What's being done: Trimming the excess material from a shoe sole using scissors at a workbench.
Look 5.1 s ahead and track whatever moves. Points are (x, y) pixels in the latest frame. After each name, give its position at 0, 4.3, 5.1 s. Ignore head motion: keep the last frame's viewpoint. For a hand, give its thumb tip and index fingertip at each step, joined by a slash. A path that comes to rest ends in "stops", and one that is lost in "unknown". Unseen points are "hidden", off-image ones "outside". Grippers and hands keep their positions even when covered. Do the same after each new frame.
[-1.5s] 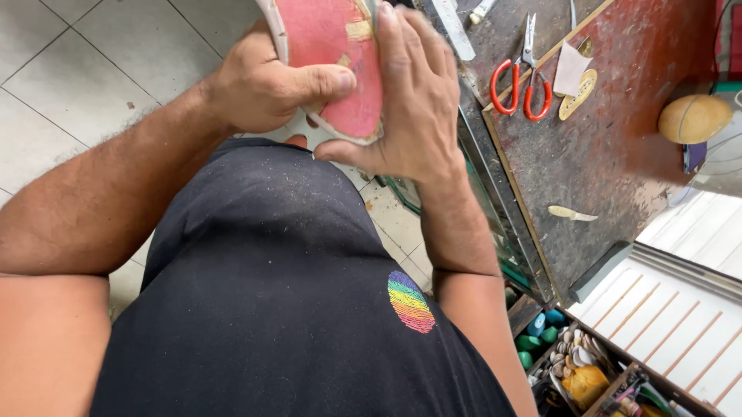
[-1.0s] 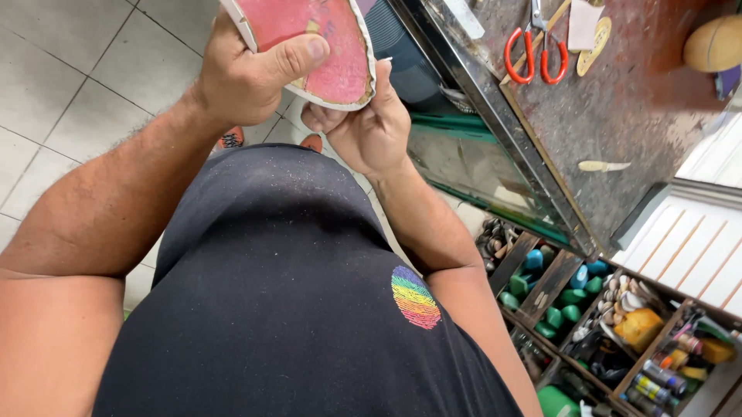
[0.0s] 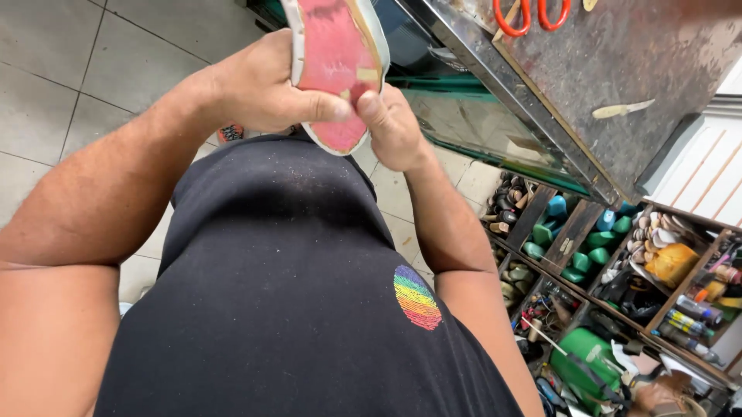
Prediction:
pink insole with folded white edging: (334, 58) (359, 7) (345, 97)
left hand: (340, 112)/(343, 92) outside (361, 4)/(333, 40)
right hand: (366, 91)/(324, 92) (422, 23)/(384, 50) (393, 136)/(397, 22)

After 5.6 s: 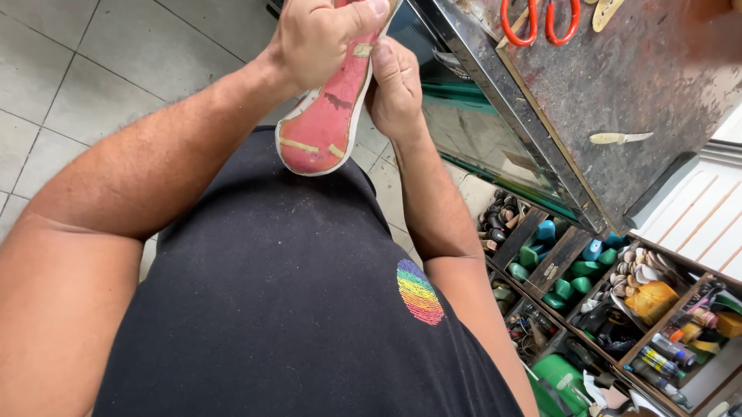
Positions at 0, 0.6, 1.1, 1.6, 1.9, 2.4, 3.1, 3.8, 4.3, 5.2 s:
pink insole with folded white edging: (342, 87) (333, 89) (366, 71) (351, 103) (371, 89) (406, 55) (396, 57) (374, 68) (375, 79) (415, 47)
left hand: (380, 5)/(338, 25) (387, 4)/(334, 33) (403, 24)/(361, 36) (407, 63)/(370, 73) (418, 27)/(366, 46) (428, 29)/(369, 48) (414, 60)/(349, 52) (392, 65)/(338, 48) (409, 47)/(352, 52) outside/(394, 32)
right hand: (381, 46)/(360, 68) (357, 82)/(368, 111) (381, 79)/outside (387, 118)/outside (448, 39)/(424, 1) (477, 31)/(438, 38) (464, 50)/(428, 38) (458, 38)/(421, 76) (458, 17)/(426, 47) (480, 8)/(438, 22)

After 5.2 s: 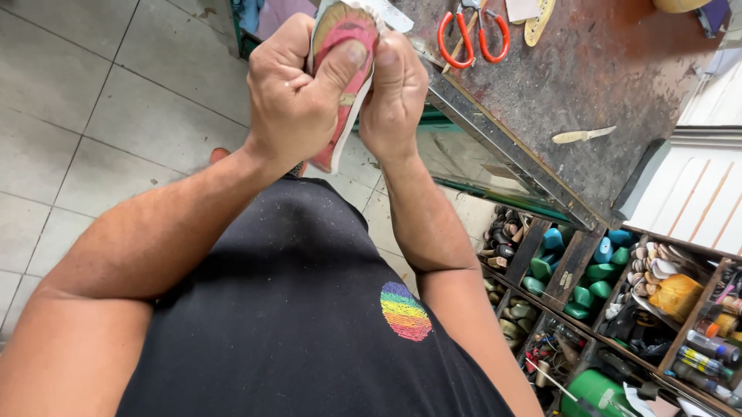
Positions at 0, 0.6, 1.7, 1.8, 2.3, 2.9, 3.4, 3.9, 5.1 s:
pink insole with folded white edging: (344, 87) (316, 104) (296, 70) (295, 62) (232, 70) (259, 70) (299, 79) (309, 94) (211, 67)
left hand: (358, 43)/(325, 78) (338, 105)/(332, 55) (345, 91)/(347, 114) (333, 71)/(340, 87) (344, 85)/(346, 94) (342, 100)/(349, 114) (335, 111)/(329, 115) (336, 121)/(327, 140) (338, 70)/(346, 108)
right hand: (389, 47)/(362, 64) (358, 89)/(364, 77) (310, 169)/(332, 53) (322, 192)/(343, 24) (381, 75)/(355, 101) (374, 89)/(352, 116) (357, 104)/(358, 133) (350, 105)/(331, 140) (395, 79)/(353, 90)

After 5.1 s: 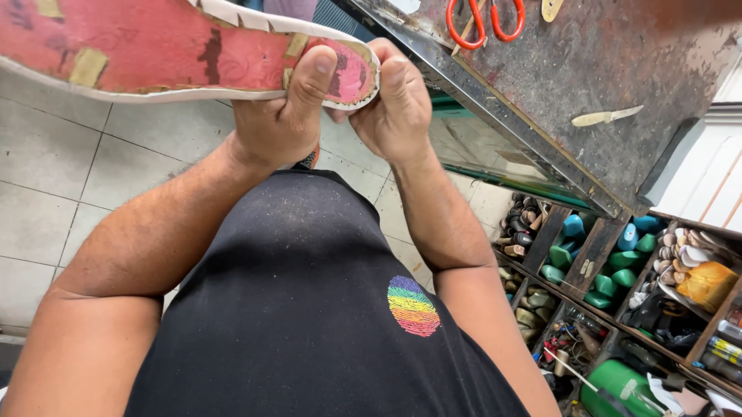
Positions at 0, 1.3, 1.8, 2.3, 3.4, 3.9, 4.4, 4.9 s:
pink insole with folded white edging: (203, 56) (298, 48) (268, 37) (292, 81) (298, 143) (299, 141) (296, 131) (309, 107)
left hand: (333, 54)/(345, 94) (329, 49)/(318, 85) (261, 16)/(284, 30) (318, 99)/(297, 64) (315, 56)/(291, 89) (324, 102)/(333, 105) (317, 92)/(330, 91) (331, 126)/(319, 103)
right hand: (395, 62)/(353, 75) (362, 61)/(333, 96) (347, 39)/(324, 66) (325, 38)/(349, 67) (331, 64)/(364, 89) (355, 68)/(337, 94) (321, 97)/(307, 70) (326, 127)/(343, 113)

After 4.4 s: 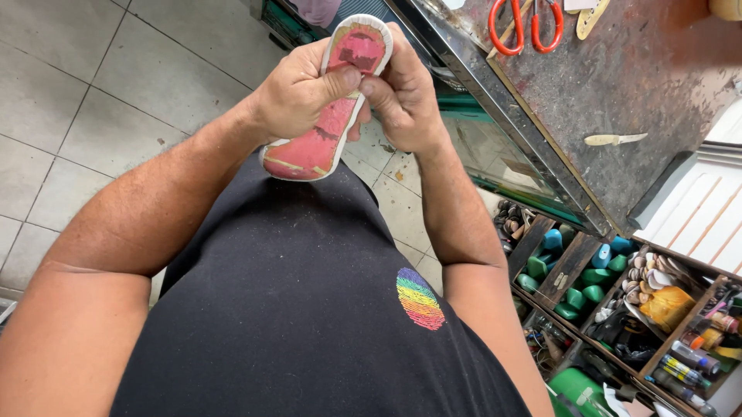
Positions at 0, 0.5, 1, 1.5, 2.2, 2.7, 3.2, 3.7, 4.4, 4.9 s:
pink insole with folded white edging: (333, 110) (346, 88) (311, 28) (202, 17) outside outside hidden hidden hidden hidden
left hand: (362, 73)/(370, 74) (362, 110)/(352, 86) (272, 56)/(288, 8) (208, 6)/outside outside outside outside outside outside outside
right hand: (366, 79)/(355, 49) (367, 110)/(382, 98) (352, 102)/(378, 94) (221, 55)/(238, 9) outside outside outside (118, 2)/(137, 18) outside outside

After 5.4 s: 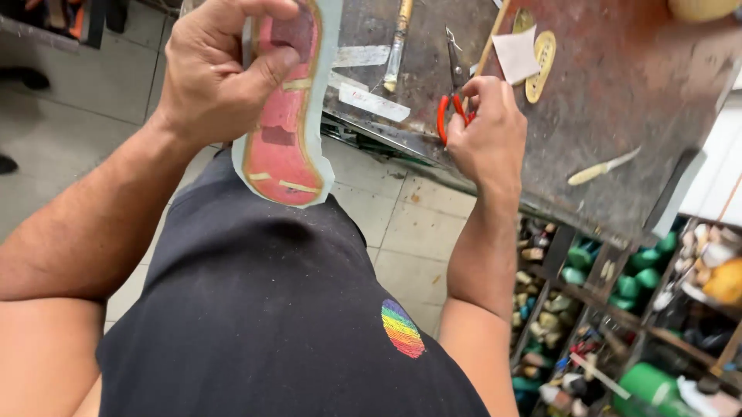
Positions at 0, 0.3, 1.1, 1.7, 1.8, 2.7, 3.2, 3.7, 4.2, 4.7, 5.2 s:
pink insole with wide pale gray border: (288, 104) (252, 154) (55, 113) (135, 148) (134, 147) (135, 156) (125, 166) (112, 180) (107, 185) (103, 200) (112, 200)
red-handled scissors: (457, 95) (357, 173) (237, 137) (213, 125) (214, 141) (217, 143) (221, 147) (234, 146) (242, 145) (243, 152) (257, 152)
left hand: (288, 53)/(290, 14) (246, 105)/(272, 90) (36, 32)/(45, 49) (149, 80)/(122, 82) (150, 80)/(120, 82) (150, 96)/(117, 105) (148, 111)/(117, 112) (134, 123)/(114, 123) (127, 122)/(117, 127) (159, 138)/(146, 144) (186, 143)/(163, 147)
right hand: (463, 116)/(467, 96) (393, 204)/(331, 149) (223, 160)/(222, 131) (197, 135)/(200, 97) (199, 161)/(208, 122) (197, 165)/(220, 137) (194, 175)/(218, 145) (219, 184)/(233, 143) (226, 185)/(243, 144) (230, 197)/(242, 148) (238, 193)/(258, 152)

